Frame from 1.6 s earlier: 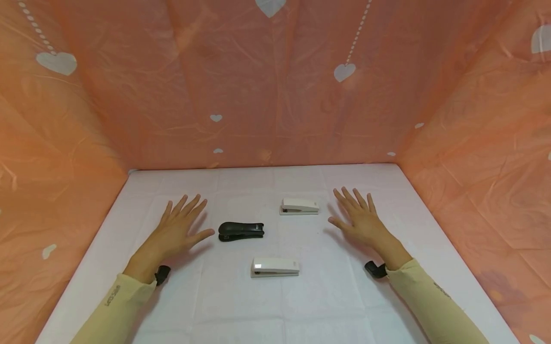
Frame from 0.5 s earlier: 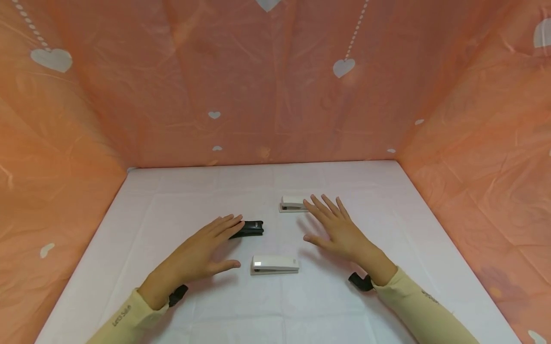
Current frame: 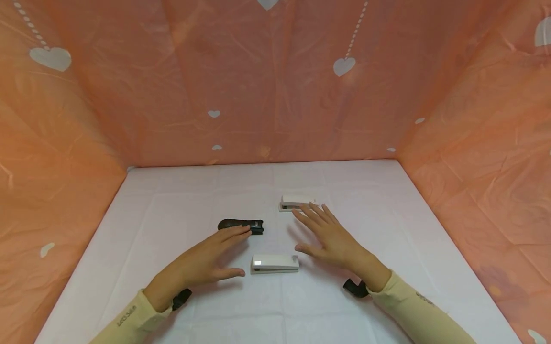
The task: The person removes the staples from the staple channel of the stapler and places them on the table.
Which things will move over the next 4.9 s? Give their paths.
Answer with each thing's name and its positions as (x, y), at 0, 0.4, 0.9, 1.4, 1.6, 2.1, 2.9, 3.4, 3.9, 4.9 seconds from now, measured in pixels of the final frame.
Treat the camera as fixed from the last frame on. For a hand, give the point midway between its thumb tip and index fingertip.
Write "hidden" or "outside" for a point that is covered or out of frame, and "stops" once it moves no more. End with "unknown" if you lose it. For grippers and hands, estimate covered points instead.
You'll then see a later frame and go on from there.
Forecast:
left hand: (244, 254) (248, 258) (250, 261) (251, 264) stops
right hand: (292, 229) (285, 237) (277, 247) (269, 257) (266, 260) (262, 263) (261, 264) (261, 264) (266, 259) (289, 249)

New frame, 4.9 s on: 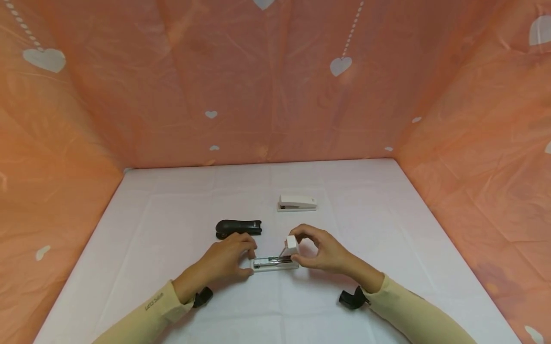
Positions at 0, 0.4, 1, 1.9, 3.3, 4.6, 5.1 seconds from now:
white stapler: (279, 260) (285, 259) (292, 257) (296, 258) (289, 261) (286, 259) (266, 266)
right hand: (287, 250) (300, 248) (312, 249) (324, 257) (274, 265) (269, 265) (266, 261)

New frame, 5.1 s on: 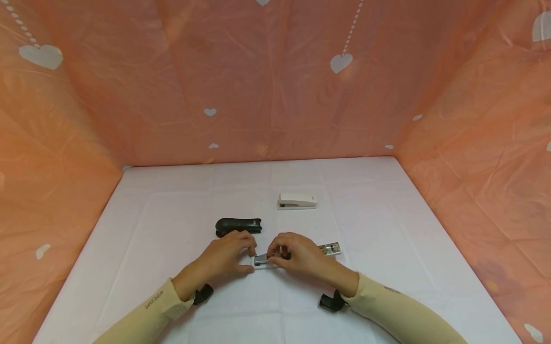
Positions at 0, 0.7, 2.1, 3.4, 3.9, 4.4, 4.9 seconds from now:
white stapler: (266, 265) (265, 265) (291, 257) (276, 259) stops
silver strip of staples: (263, 258) (263, 259) (272, 262) (278, 277) stops
right hand: (265, 260) (261, 259) (275, 263) (277, 277) (279, 278) (281, 279) (283, 281)

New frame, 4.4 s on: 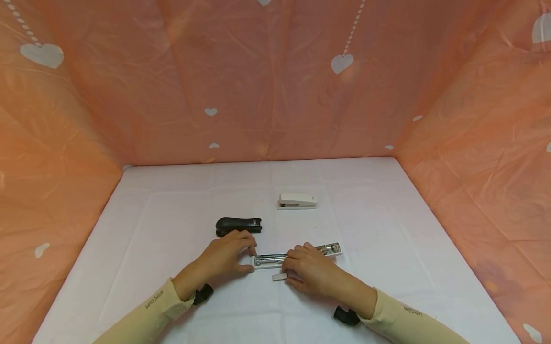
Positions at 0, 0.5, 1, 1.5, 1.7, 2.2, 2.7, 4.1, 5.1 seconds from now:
left hand: (250, 264) (249, 264) (248, 264) (242, 254) (238, 248) (224, 230) (216, 225) (218, 230) (218, 232)
right hand: (281, 279) (283, 280) (278, 272) (272, 256) (270, 251) (262, 239) (252, 228) (230, 224) (228, 226)

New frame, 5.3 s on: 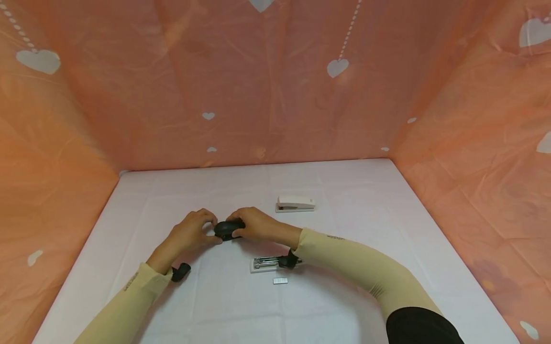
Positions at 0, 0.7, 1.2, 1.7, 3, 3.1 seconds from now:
black stapler: (231, 228) (231, 229) (231, 229) (231, 229) (242, 230) (243, 230)
right hand: (226, 230) (226, 231) (226, 231) (226, 230) (245, 217) (247, 217)

